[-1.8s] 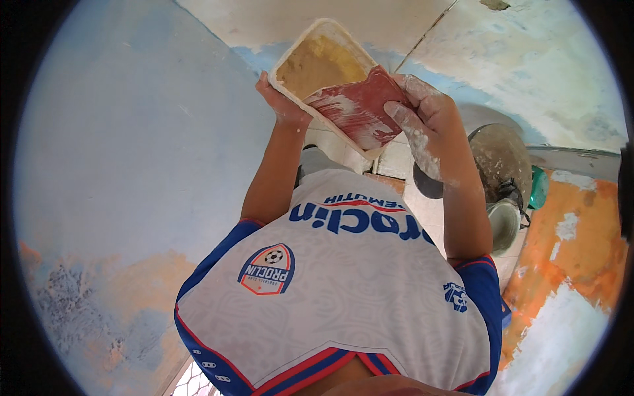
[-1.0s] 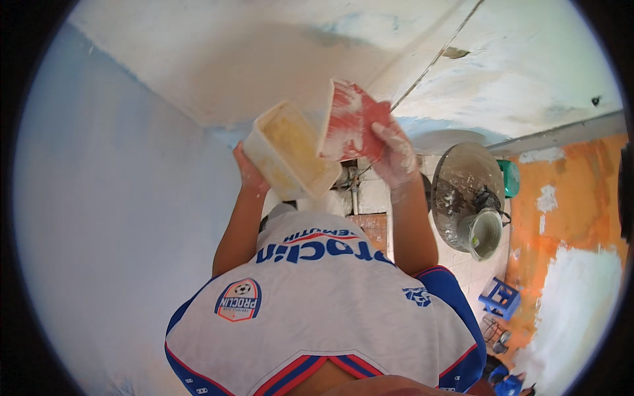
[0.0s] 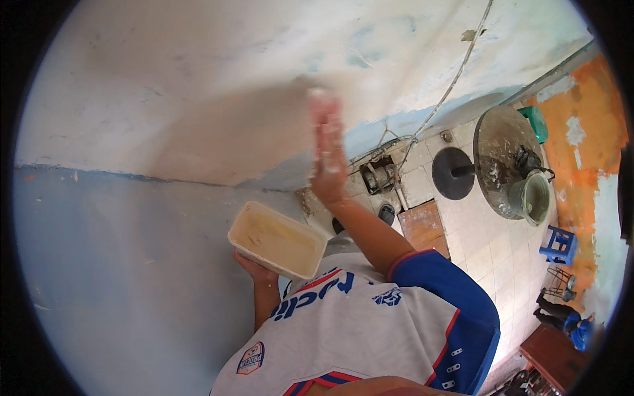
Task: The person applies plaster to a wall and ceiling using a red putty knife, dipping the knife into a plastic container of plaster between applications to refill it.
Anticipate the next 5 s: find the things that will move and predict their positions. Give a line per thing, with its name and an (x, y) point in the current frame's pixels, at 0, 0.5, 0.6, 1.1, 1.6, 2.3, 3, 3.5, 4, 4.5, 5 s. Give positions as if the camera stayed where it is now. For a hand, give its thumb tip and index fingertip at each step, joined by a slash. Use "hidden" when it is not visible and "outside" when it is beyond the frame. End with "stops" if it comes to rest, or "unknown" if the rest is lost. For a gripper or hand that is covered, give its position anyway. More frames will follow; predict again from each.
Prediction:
white rectangular plastic container: (277, 241) (276, 242) (277, 238) (279, 237) (277, 238) (279, 229) (285, 226) stops
red putty knife: (324, 114) (325, 109) (356, 78) (391, 78) (384, 75) (442, 48) (326, 77) (376, 60) (418, 43) (407, 52) (363, 97)
left hand: (235, 245)/(249, 224) (235, 246)/(248, 225) (236, 247)/(249, 226) (239, 245)/(253, 225) (239, 245)/(253, 225) (242, 237)/(256, 216) (244, 230)/(260, 209) stops
right hand: (316, 140)/(320, 115) (308, 133)/(310, 108) (317, 112)/(324, 85) (350, 108)/(360, 83) (350, 109)/(360, 85) (403, 75)/(418, 53) (319, 107)/(310, 87) (355, 89)/(356, 71) (383, 75)/(393, 54) (365, 89)/(369, 65) (345, 126)/(347, 99)

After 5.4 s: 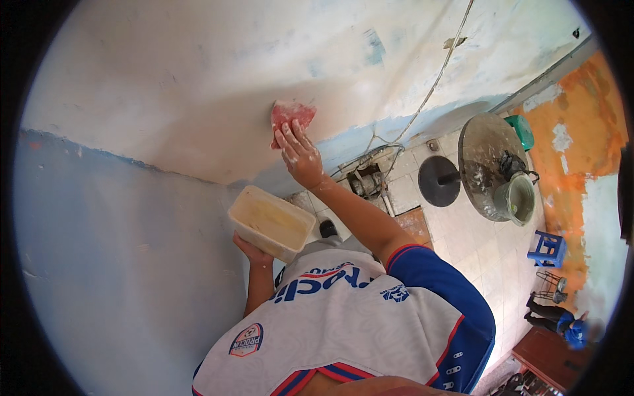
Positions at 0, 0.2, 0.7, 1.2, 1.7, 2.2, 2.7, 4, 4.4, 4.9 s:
white rectangular plastic container: (271, 222) (273, 227) (278, 227) (273, 227) (297, 181) (345, 184) (345, 215) (303, 202) (301, 196) (302, 185)
red putty knife: (291, 118) (336, 86) (314, 105) (316, 161) (334, 192) (437, 187) (440, 228) (342, 190) (344, 201) (348, 182)
left hand: (236, 230)/(250, 210) (237, 234)/(251, 214) (241, 235)/(254, 216) (239, 239)/(249, 219) (250, 199)/(268, 170) (298, 212)/(311, 181) (284, 234)/(301, 197) (261, 211)/(275, 178) (262, 197)/(280, 175) (257, 188)/(277, 165)
right hand: (286, 146)/(278, 129) (320, 124)/(321, 102) (309, 135)/(306, 112) (333, 162)/(332, 147) (340, 195)/(333, 184) (453, 181)/(443, 171) (462, 219)/(453, 203) (353, 174)/(351, 142) (369, 204)/(357, 187) (379, 180)/(356, 173)

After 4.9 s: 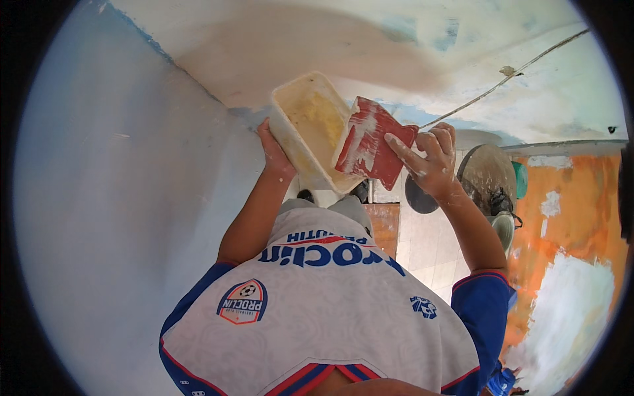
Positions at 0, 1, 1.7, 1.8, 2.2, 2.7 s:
white rectangular plastic container: (315, 131) (261, 183) (269, 178) (269, 176) (270, 172) (274, 171)
red putty knife: (373, 142) (376, 72) (357, 77) (365, 64) (402, 63) (364, 84)
left hand: (268, 117)/(297, 102) (217, 185)/(235, 165) (225, 177)/(244, 159) (224, 177)/(243, 159) (225, 171)/(245, 153) (228, 168)/(249, 151)
right hand: (401, 153)/(388, 135) (391, 75)/(390, 71) (382, 82)/(381, 78) (388, 77)/(388, 73) (408, 78)/(407, 73) (387, 87)/(390, 85)

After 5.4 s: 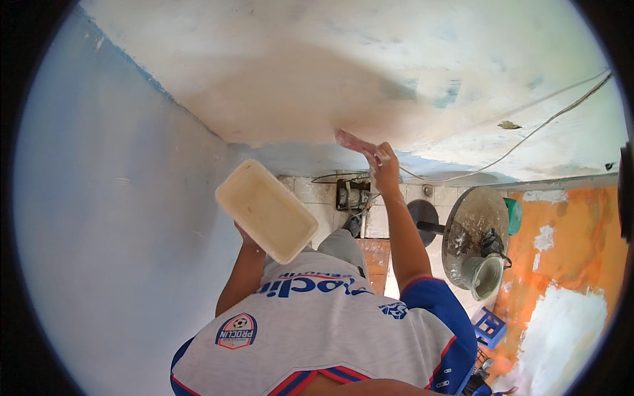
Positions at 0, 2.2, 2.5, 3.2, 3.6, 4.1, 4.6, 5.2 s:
white rectangular plastic container: hidden hidden hidden (266, 201) (268, 207) (258, 198) (267, 192) (281, 192)
red putty knife: (357, 145) (399, 121) (396, 112) (389, 112) (407, 110) (378, 132) (407, 104) (386, 118)
right hand: (377, 150)/(376, 146) (392, 131)/(391, 126) (397, 126)/(396, 122) (396, 131)/(396, 131) (412, 127)/(409, 122) (405, 137)/(403, 130) (427, 122)/(428, 117) (420, 123)/(420, 119)

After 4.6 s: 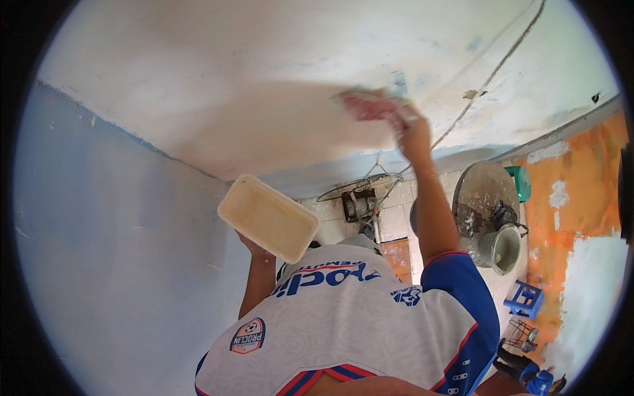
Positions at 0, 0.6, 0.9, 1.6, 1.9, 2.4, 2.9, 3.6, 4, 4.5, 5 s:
red putty knife: (371, 107) (355, 126) (391, 117) (426, 88) (401, 91) (430, 86) (406, 102) (416, 112) (348, 124) (415, 84) (387, 110)
left hand: (237, 218)/(253, 200) (248, 214)/(265, 194) (245, 220)/(261, 199) (234, 220)/(251, 198) (237, 221)/(254, 198) (241, 221)/(257, 202) (243, 225)/(258, 205) unknown
right hand: (394, 119)/(394, 113) (387, 122)/(387, 118) (396, 127)/(395, 121) (426, 109)/(424, 108) (413, 108)/(410, 105) (432, 103)/(428, 100) (423, 115)/(420, 112) (429, 125)/(424, 121) (392, 117)/(392, 108) (415, 102)/(414, 100) (406, 121)/(405, 117)

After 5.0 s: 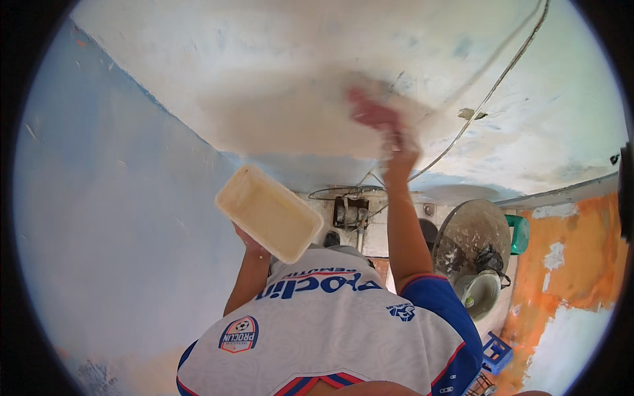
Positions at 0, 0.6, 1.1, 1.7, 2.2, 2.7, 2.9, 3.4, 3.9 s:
white rectangular plastic container: hidden hidden (265, 177) (268, 178) (266, 195) (260, 194) (252, 196) (255, 189) (241, 187)
red putty knife: (373, 111) (395, 105) (458, 102) (349, 124) (338, 125) (362, 126) (354, 107) (419, 104) (406, 106)
right hand: (390, 126)/(391, 123) (410, 124)/(414, 119) (446, 128)/(448, 123) (378, 136)/(380, 130) (360, 137)/(364, 130) (377, 148)/(382, 141) (373, 128)/(378, 122) (427, 124)/(427, 122) (402, 127)/(401, 129)

